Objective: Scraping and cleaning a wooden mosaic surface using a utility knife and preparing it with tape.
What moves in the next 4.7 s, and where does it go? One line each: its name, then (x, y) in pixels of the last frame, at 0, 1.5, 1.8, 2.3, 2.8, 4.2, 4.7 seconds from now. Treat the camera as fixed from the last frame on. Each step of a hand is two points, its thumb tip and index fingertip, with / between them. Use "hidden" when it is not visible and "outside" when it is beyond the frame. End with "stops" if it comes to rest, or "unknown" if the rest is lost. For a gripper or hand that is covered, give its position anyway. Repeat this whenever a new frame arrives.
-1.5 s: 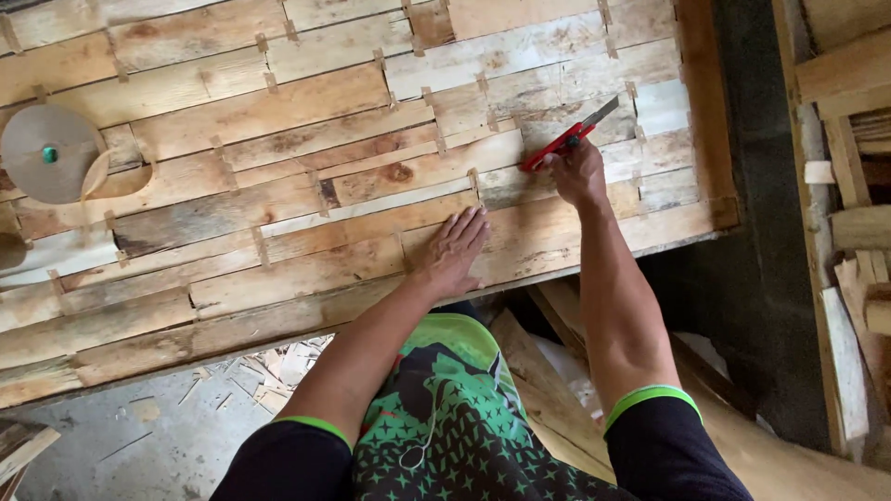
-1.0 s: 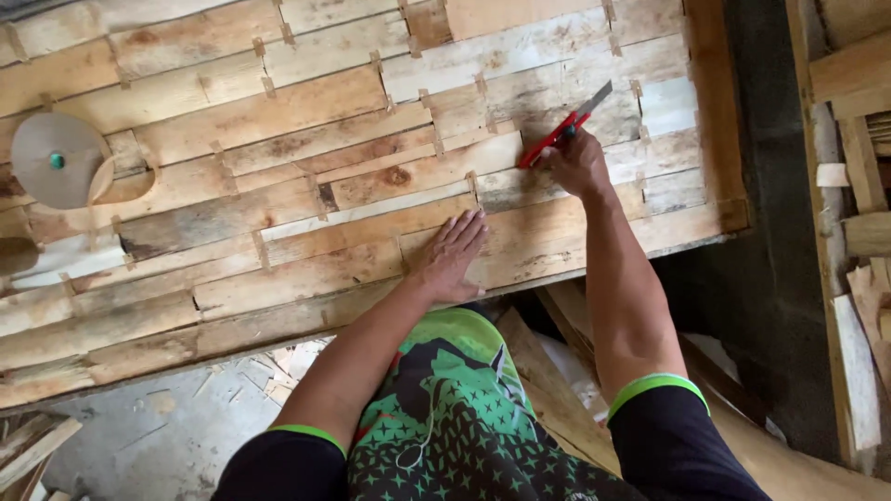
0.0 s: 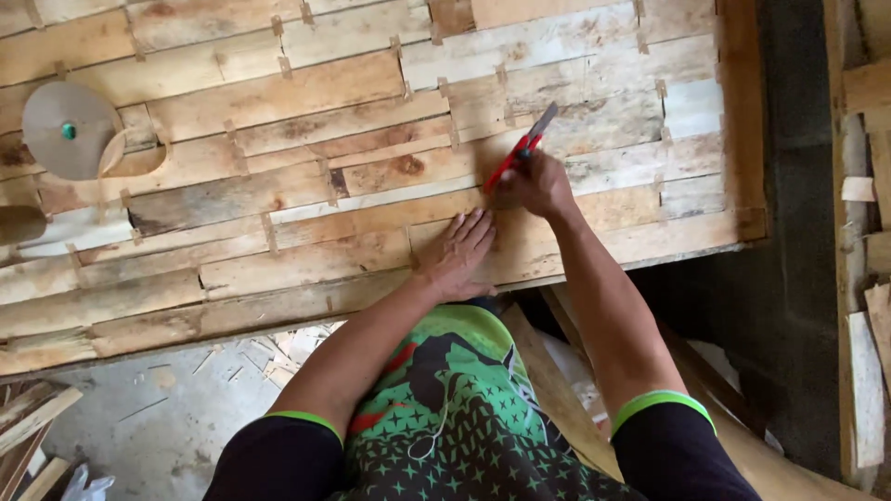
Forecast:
red utility knife: (522, 147) (519, 137) (518, 142) (519, 154) (560, 179) (549, 292) (492, 294)
left hand: (492, 293)/(491, 227) (490, 291)/(489, 232) (489, 293)/(487, 234) (485, 291)/(484, 233) (474, 278)/(473, 214) (422, 334)/(430, 281) (368, 347)/(375, 287)
right hand: (508, 173)/(517, 167) (502, 158)/(509, 153) (505, 164)/(512, 159) (509, 179)/(512, 173) (532, 194)/(538, 185) (524, 281)/(527, 282) (461, 283)/(465, 283)

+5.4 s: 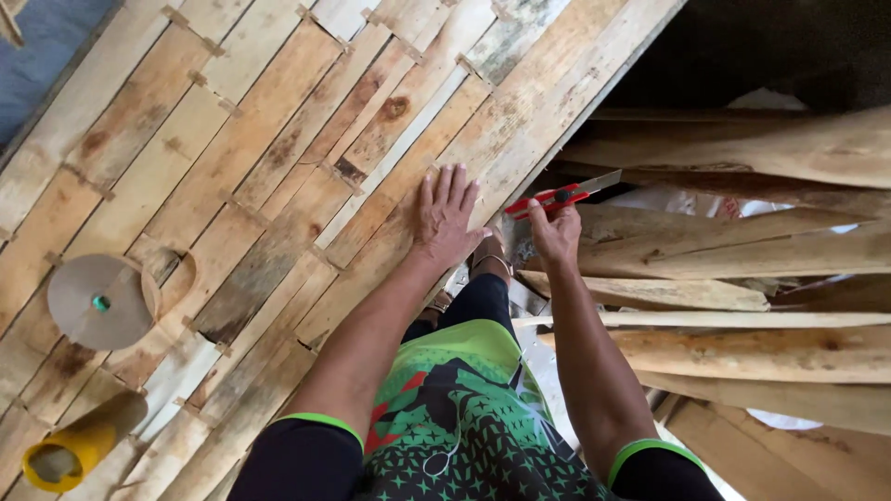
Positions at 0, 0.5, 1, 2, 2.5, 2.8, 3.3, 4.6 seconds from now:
red utility knife: (562, 196) (546, 183) (540, 162) (476, 170) (463, 136) (463, 132) (461, 129) (461, 151)
left hand: (489, 231)/(473, 177) (480, 235)/(471, 181) (462, 257)/(449, 202) (434, 230)/(432, 181) (428, 233)/(426, 185) (429, 232)/(428, 186) (427, 232)/(426, 187) (430, 225)/(428, 177)
right hand: (532, 201)/(535, 199) (523, 195)/(527, 188) (519, 180)/(524, 172) (473, 167)/(469, 167) (460, 129)/(458, 136) (458, 123)/(458, 132) (459, 119)/(451, 128) (459, 151)/(449, 156)

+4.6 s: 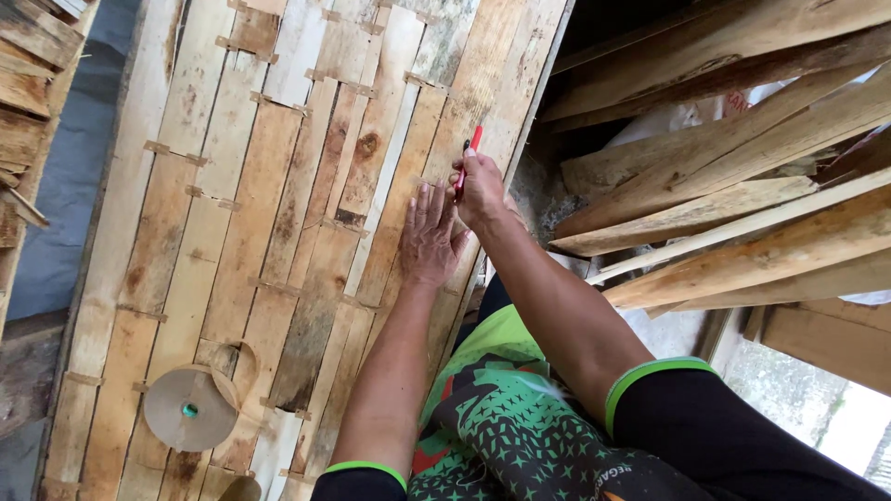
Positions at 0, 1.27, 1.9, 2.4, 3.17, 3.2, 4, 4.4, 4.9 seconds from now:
red utility knife: (472, 149) (528, 125) (541, 53) (539, 55) (536, 44) (535, 42) (567, 20) outside outside
left hand: (469, 230)/(451, 187) (508, 207)/(492, 172) (528, 195)/(505, 156) (537, 187)/(503, 156) (533, 191)/(503, 163) (533, 192)/(503, 164) (531, 196)/(501, 167) (533, 196)/(501, 167) (542, 194)/(497, 165)
right hand: (470, 149)/(463, 158) (529, 130)/(528, 121) (533, 110)/(515, 110) (532, 112)/(513, 119) (527, 101)/(507, 114) (526, 100)/(506, 112) (549, 78)/(514, 94) (564, 53)/(531, 66) (547, 44)/(532, 43)

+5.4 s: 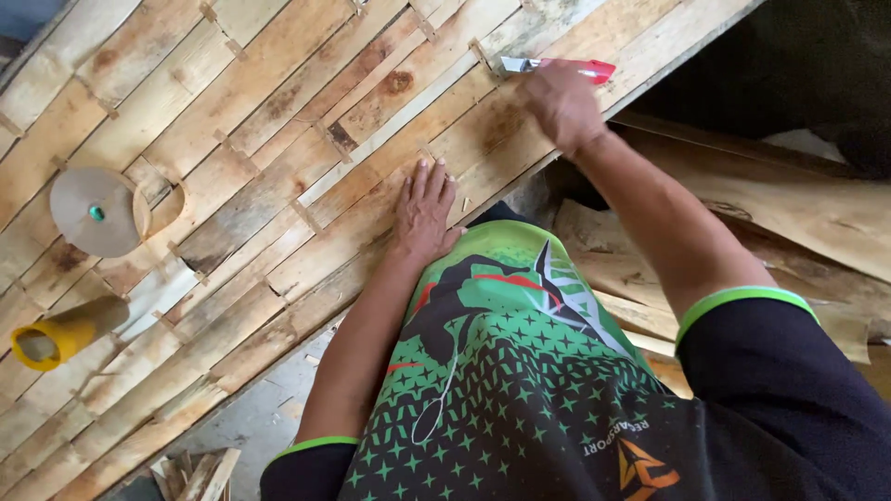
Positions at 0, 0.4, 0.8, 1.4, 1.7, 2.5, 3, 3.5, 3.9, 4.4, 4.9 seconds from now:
left hand: (465, 231)/(449, 174) (462, 234)/(449, 177) (460, 237)/(448, 177) (461, 237)/(451, 180) (461, 238)/(452, 179) (458, 237)/(444, 185) (456, 245)/(452, 185) (463, 247)/(468, 199) (468, 223)/(463, 214) (438, 228)/(437, 218) (323, 268)/(331, 256)
right hand: (529, 101)/(524, 97) (493, 156)/(489, 144) (484, 163)/(480, 151) (491, 150)/(483, 147) (509, 159)/(503, 153) (465, 167)/(456, 157) (599, 171)/(599, 174) (590, 209)/(588, 205) (561, 195)/(560, 185) (489, 210)/(485, 180) (347, 283)/(328, 252)

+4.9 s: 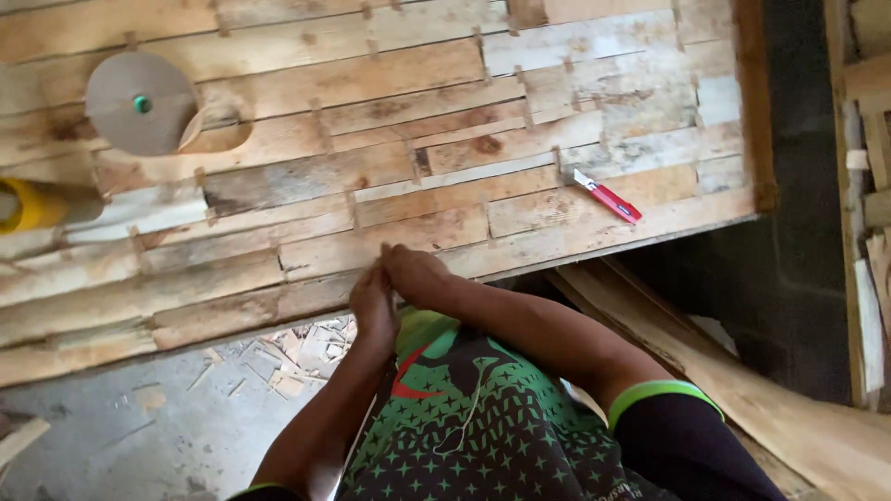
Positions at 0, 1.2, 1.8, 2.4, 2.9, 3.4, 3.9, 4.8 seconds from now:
red utility knife: (604, 196) (627, 197) (518, 301) (517, 302) (527, 300) (510, 316) (552, 255) (556, 223)
left hand: (379, 263)/(387, 255) (267, 310)/(210, 319) (433, 301)/(434, 252) (438, 295)/(437, 247) (473, 295)/(474, 242) (490, 288)/(508, 245) (485, 283)/(504, 241) (510, 279)/(527, 240)
right hand: (397, 283)/(390, 250) (622, 212)/(635, 205) (507, 314)/(523, 304) (501, 311)/(517, 303) (510, 305)/(521, 300) (497, 319)/(506, 316) (537, 260)/(554, 265) (562, 236)/(575, 231)

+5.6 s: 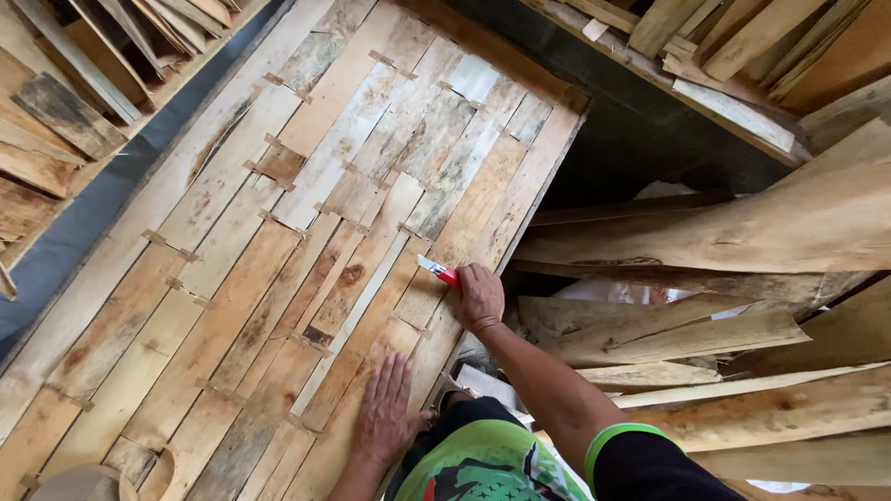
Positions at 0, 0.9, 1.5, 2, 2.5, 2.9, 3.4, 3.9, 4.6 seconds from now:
red utility knife: (444, 273) (443, 276) (443, 276) (465, 275) (466, 285) (469, 282) (468, 283) (471, 281) (468, 271)
left hand: (433, 411)/(405, 360) (432, 368)/(407, 320) (416, 334)/(373, 313) (441, 372)/(420, 324) (432, 353)/(394, 319) (430, 333)/(389, 305) (438, 332)/(397, 303) (450, 314)/(406, 283) (435, 358)/(386, 328)
right hand: (454, 287)/(457, 273) (450, 289)/(455, 274) (450, 291)/(454, 277) (468, 289)/(476, 280) (474, 295)/(476, 283) (477, 294)/(479, 281) (476, 292)/(478, 281) (476, 290)/(480, 278) (477, 282)/(482, 272)

